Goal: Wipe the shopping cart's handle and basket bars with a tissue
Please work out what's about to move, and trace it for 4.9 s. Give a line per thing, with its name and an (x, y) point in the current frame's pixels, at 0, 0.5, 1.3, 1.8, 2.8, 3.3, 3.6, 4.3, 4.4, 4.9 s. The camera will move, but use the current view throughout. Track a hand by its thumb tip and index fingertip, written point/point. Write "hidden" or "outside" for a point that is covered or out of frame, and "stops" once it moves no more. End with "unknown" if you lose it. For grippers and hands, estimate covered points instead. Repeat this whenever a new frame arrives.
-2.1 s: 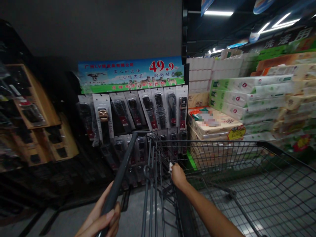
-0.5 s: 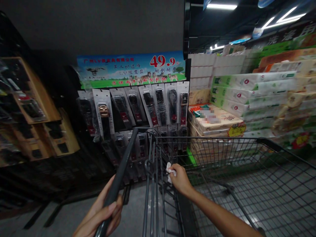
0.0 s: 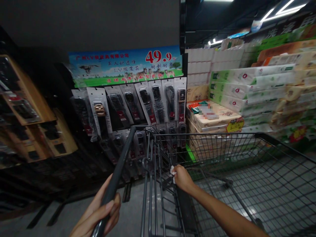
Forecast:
crumpled white tissue: (173, 172) (176, 177) (184, 222) (184, 215) (190, 222) (184, 204) (183, 202) (181, 199) (185, 203) (185, 205)
right hand: (179, 175)/(172, 175) (178, 179)/(174, 182) (184, 221)/(185, 220) (183, 211)/(182, 213) (191, 222)/(186, 216) (182, 203)/(180, 196) (181, 203)/(178, 197) (183, 205)/(181, 201) (189, 204)/(185, 201) (183, 199)/(186, 195)

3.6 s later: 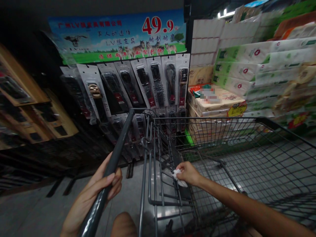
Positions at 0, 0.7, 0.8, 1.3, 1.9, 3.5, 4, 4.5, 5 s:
crumpled white tissue: (179, 177) (178, 175) (181, 178) (182, 180) (183, 185) (185, 180) (180, 184) (178, 182) (183, 184)
right hand: (178, 178)/(175, 173) (180, 179)/(177, 176) (185, 179)/(181, 177) (180, 175)/(183, 172) (189, 184)/(185, 181) (189, 183)/(184, 179) (183, 188)/(181, 174) (182, 185)/(179, 179) (187, 184)/(183, 183)

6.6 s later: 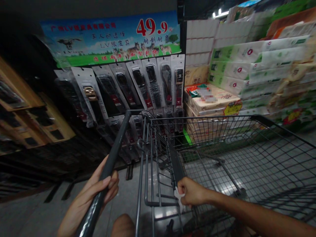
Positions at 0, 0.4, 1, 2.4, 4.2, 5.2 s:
crumpled white tissue: (179, 199) (181, 161) (168, 158) (173, 164) (169, 148) (170, 143)
right hand: (184, 206)/(181, 197) (185, 166)/(181, 163) (169, 160)/(168, 163) (176, 167)/(172, 170) (172, 148)/(169, 150) (173, 143)/(168, 141)

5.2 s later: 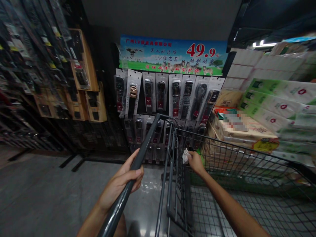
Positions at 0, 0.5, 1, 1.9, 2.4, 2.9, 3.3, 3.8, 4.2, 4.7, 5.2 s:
crumpled white tissue: (186, 156) (184, 159) (184, 160) (183, 157) (185, 174) (192, 220) (187, 207) (186, 219) (191, 207) (191, 220) (191, 216)
right hand: (189, 158)/(184, 154) (187, 162)/(181, 156) (188, 164)/(182, 158) (185, 159)/(181, 158) (189, 179)/(182, 180) (198, 223)/(193, 220) (191, 213)/(186, 208) (189, 223)/(187, 216) (193, 210)/(193, 204) (193, 226)/(190, 218) (195, 221)/(192, 212)

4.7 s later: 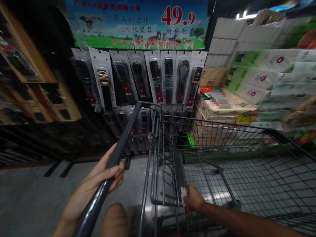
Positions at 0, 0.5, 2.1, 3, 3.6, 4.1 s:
crumpled white tissue: (184, 196) (183, 194) hidden (175, 151) (177, 165) (180, 173)

